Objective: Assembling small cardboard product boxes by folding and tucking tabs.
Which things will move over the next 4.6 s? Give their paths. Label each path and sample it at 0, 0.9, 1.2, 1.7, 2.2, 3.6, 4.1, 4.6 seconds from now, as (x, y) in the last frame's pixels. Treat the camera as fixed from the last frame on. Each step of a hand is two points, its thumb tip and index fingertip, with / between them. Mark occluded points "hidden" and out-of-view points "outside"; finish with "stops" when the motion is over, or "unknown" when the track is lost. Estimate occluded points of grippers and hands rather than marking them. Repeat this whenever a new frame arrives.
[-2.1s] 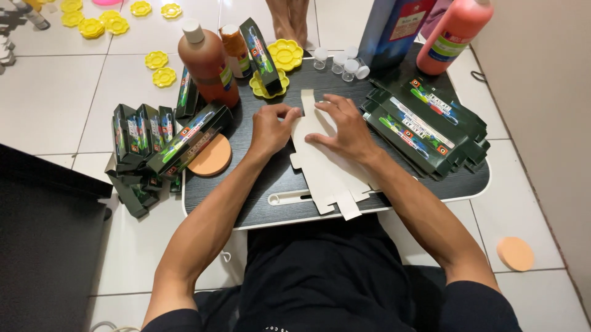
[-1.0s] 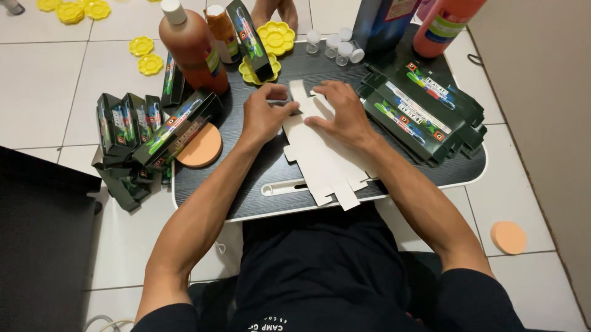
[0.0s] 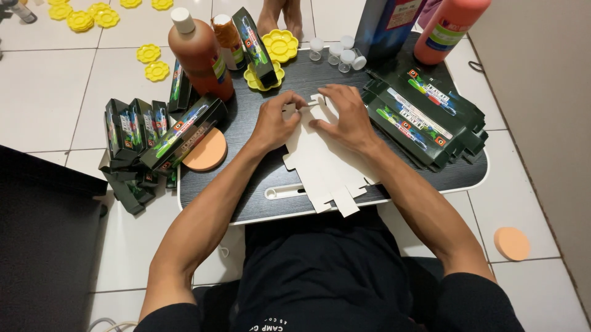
unfolded cardboard box with white inside: (327, 160) (325, 165) (326, 154) (322, 152) (320, 153) (324, 153) (319, 147) (321, 151)
left hand: (299, 114)/(306, 105) (298, 122)/(293, 111) (299, 114)/(295, 104) (306, 109)/(298, 98) (292, 95)/(289, 83) (304, 114)/(298, 110) (295, 101)/(278, 61) (291, 95)/(294, 76)
right hand: (311, 124)/(319, 90) (310, 125)/(312, 95) (315, 111)/(338, 65) (322, 106)/(341, 70) (320, 107)/(337, 72) (326, 105)/(334, 72) (326, 105)/(332, 76) (323, 109)/(327, 80)

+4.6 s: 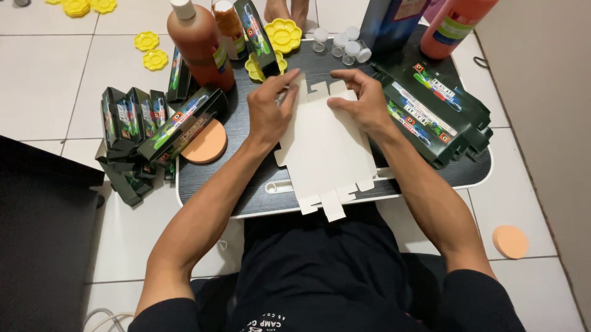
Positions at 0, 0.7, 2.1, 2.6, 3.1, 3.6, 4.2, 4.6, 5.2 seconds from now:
unfolded cardboard box with white inside: (324, 146) (327, 149) (324, 145) (322, 150) (321, 154) (316, 159) (313, 153) (316, 154) (321, 150)
left hand: (295, 87)/(299, 67) (306, 91)/(301, 92) (306, 90)/(297, 88) (309, 101)/(309, 99) (315, 104)/(313, 104) (307, 115)/(310, 110) (304, 95)/(304, 77) (317, 104)/(306, 101) (311, 98)/(298, 109)
right hand: (327, 102)/(332, 72) (328, 101)/(331, 73) (328, 98)/(332, 72) (322, 98)/(324, 83) (319, 102)/(321, 91) (315, 106)/(316, 96) (316, 106)/(318, 84) stops

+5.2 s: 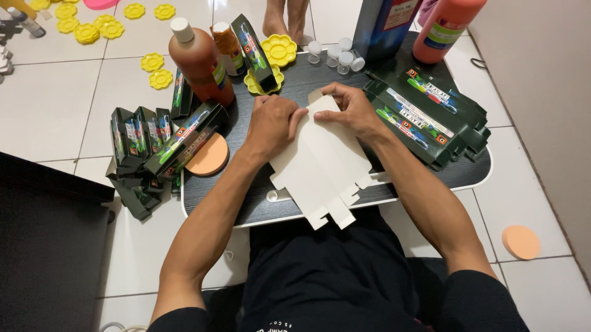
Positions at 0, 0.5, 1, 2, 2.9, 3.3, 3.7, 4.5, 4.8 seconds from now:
left hand: (306, 109)/(295, 120) (308, 112)/(291, 121) (307, 118)/(297, 124) (297, 111)/(301, 97) (312, 107)/(306, 100) (312, 110)/(305, 110) (312, 109)/(305, 113) (307, 110)/(304, 103) (305, 109)/(304, 100)
right hand: (315, 118)/(315, 95) (315, 115)/(316, 92) (313, 123)/(310, 99) (319, 108)/(319, 97) (310, 118)/(311, 107) (310, 118)/(314, 105) (311, 119)/(314, 108) (311, 114)/(316, 104) (313, 114)/(316, 102)

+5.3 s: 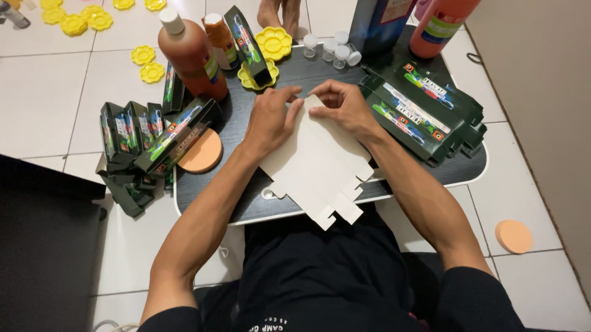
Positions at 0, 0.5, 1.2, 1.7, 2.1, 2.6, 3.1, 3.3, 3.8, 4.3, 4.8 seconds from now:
unfolded cardboard box with white inside: (312, 159) (316, 160) (315, 117) (302, 121) (324, 79) (343, 102) (324, 157) (317, 159) (312, 157) stops
left hand: (302, 101)/(301, 89) (312, 111)/(309, 101) (283, 98)/(271, 79) (282, 90)/(279, 71) (273, 85)/(267, 83) (289, 92)/(283, 84) (299, 108)/(297, 99) (297, 108)/(290, 92) (307, 104)/(296, 93) (303, 110)/(299, 108) (310, 105)/(300, 110)
right hand: (309, 112)/(310, 94) (309, 111)/(306, 92) (353, 69)/(356, 66) (330, 95)/(338, 60) (367, 68)/(378, 59) (412, 36)/(367, 46) (330, 98)/(308, 97) (318, 128)/(307, 105) (315, 124)/(308, 105) (309, 123)/(306, 108) (311, 114)/(321, 114)

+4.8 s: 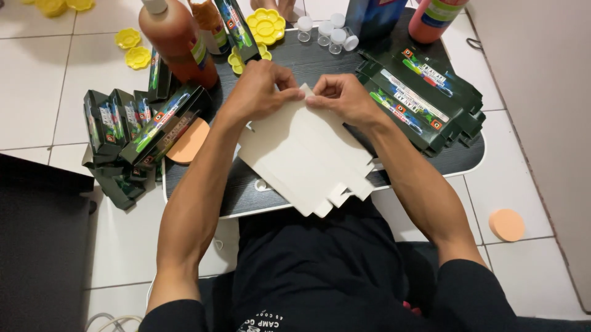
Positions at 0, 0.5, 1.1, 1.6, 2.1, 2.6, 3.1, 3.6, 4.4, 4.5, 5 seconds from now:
left hand: (304, 92)/(294, 98) (300, 101)/(300, 89) (300, 84)/(305, 69) (313, 106)/(311, 55) (293, 87)/(293, 64) (296, 90)/(295, 66) (293, 78)/(282, 65) (299, 92)/(292, 97) (290, 96)/(293, 82) (287, 100)/(290, 77) (288, 96)/(285, 74)
right hand: (306, 102)/(316, 102) (308, 102)/(310, 94) (312, 101)/(308, 86) (317, 90)/(315, 74) (313, 86)/(315, 89) (310, 94)/(314, 98) (307, 102)/(313, 92) (309, 97)/(312, 84) (304, 96)/(304, 89) (304, 99)/(302, 89) (299, 92)/(305, 94)

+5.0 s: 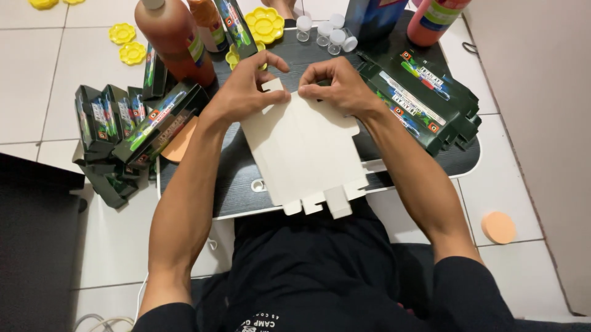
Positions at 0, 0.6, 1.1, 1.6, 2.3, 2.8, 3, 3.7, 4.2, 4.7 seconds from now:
unfolded cardboard box with white inside: (302, 145) (298, 131) (306, 140) (302, 143) (304, 149) (306, 145) (305, 143) (304, 148) stops
left hand: (287, 96)/(284, 74) (287, 81)/(276, 52) (289, 85)/(297, 56) (298, 91)/(288, 98) (300, 97)/(292, 104) (308, 125)/(302, 85) (307, 111)/(304, 84) (296, 74)/(294, 66) (304, 83)/(294, 75) (305, 77)/(300, 78)
right hand: (298, 92)/(304, 94) (305, 100)/(311, 79) (308, 91)/(312, 79) (324, 96)/(304, 88) (299, 98)/(306, 98) (305, 88)/(308, 81) (307, 79)/(308, 76) (302, 93)/(310, 89) stops

